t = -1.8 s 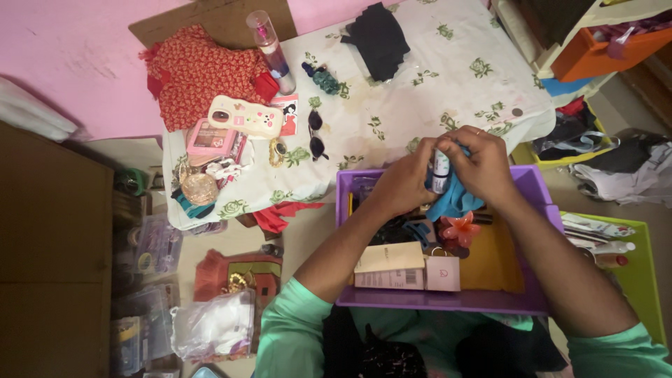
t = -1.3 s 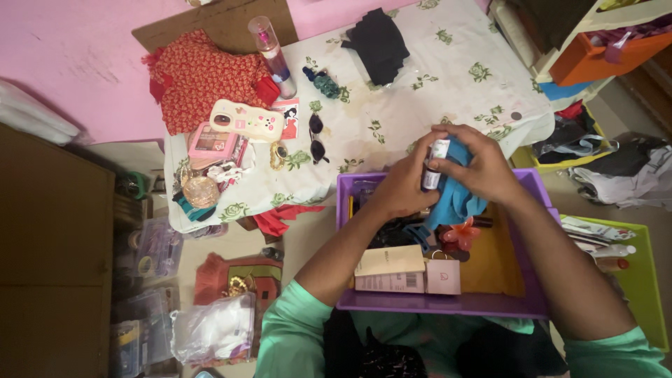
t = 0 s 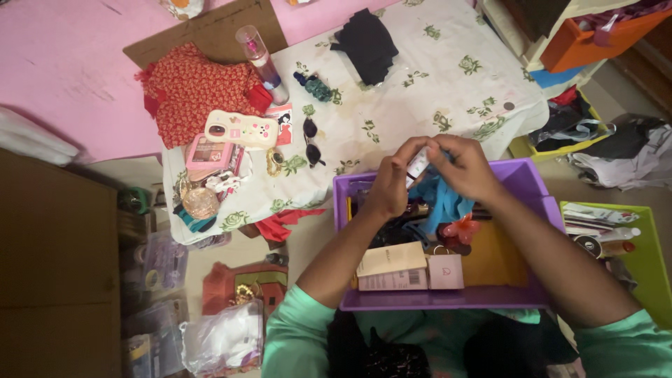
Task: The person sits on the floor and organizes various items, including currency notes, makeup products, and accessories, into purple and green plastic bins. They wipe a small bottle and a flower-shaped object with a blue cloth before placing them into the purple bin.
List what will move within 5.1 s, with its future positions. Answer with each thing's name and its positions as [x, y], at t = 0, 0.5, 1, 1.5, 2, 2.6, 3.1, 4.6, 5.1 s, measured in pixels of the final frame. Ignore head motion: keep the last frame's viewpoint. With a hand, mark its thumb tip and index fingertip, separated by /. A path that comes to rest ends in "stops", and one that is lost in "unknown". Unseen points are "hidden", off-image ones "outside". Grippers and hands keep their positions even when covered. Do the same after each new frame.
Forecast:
small white cosmetic bottle: [417, 166] [419, 160] [413, 163] [412, 157] [413, 159] [399, 160] [407, 155] [402, 159] [408, 156]
left hand: [394, 161]/[434, 145] [416, 167]/[430, 134] [414, 170]/[426, 136] [410, 167]/[422, 137] [411, 170]/[426, 139] [369, 149]/[411, 134] [382, 157]/[411, 133] [367, 138]/[415, 128] [391, 137]/[420, 128]
right hand: [424, 158]/[425, 153] [415, 167]/[423, 140] [421, 148]/[420, 143] [417, 158]/[410, 145] [422, 160]/[410, 145] [438, 148]/[437, 129] [426, 159]/[422, 149] [442, 141]/[440, 134] [443, 140]/[443, 132]

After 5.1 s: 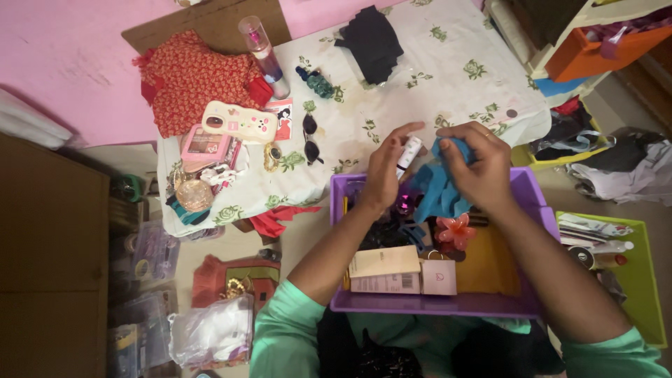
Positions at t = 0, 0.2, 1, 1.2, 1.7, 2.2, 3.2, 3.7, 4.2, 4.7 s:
small white cosmetic bottle: [407, 156] [411, 153] [417, 161] [415, 160] [412, 159] [421, 159] [420, 158] [415, 155] [415, 160] [413, 162]
blue cloth: [442, 184] [441, 181] [443, 190] [438, 191] [443, 188] [442, 197] [432, 197] [446, 195] [443, 196] [445, 191]
left hand: [391, 137]/[420, 129] [408, 140]/[423, 127] [416, 150]/[422, 144] [413, 148]/[422, 143] [407, 149]/[422, 137] [414, 162]/[425, 128] [412, 159]/[427, 125] [403, 153]/[413, 122] [406, 151]/[411, 123] [401, 154]/[412, 130]
right hand: [443, 141]/[443, 132] [442, 142]/[445, 129] [432, 155]/[431, 146] [433, 151]/[433, 145] [432, 150]/[429, 140] [423, 169]/[420, 147] [424, 148]/[422, 143] [417, 166]/[420, 141] [423, 156]/[419, 143] [444, 140]/[438, 129]

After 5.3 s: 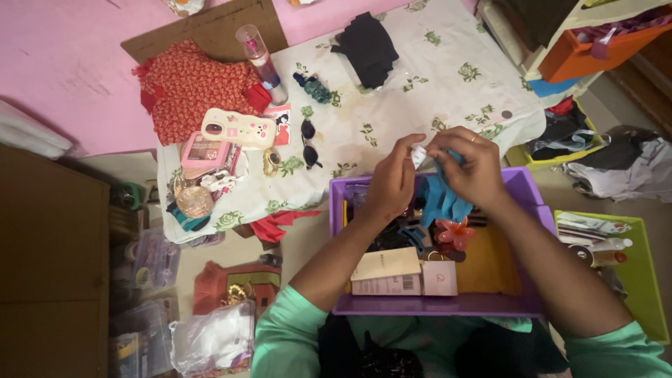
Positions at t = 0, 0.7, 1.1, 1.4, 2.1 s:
small white cosmetic bottle: [417, 158] [465, 189] [473, 242] [472, 239] [471, 234]
blue cloth: [443, 195] [568, 217] [536, 231] [548, 242] [611, 283]
left hand: [409, 157]/[420, 134] [462, 209]/[472, 171] [462, 253]/[481, 218] [464, 258]/[467, 231] [452, 236]/[465, 213]
right hand: [435, 151]/[432, 147] [670, 198]/[633, 207] [593, 218]/[569, 237] [647, 234]/[612, 251] outside

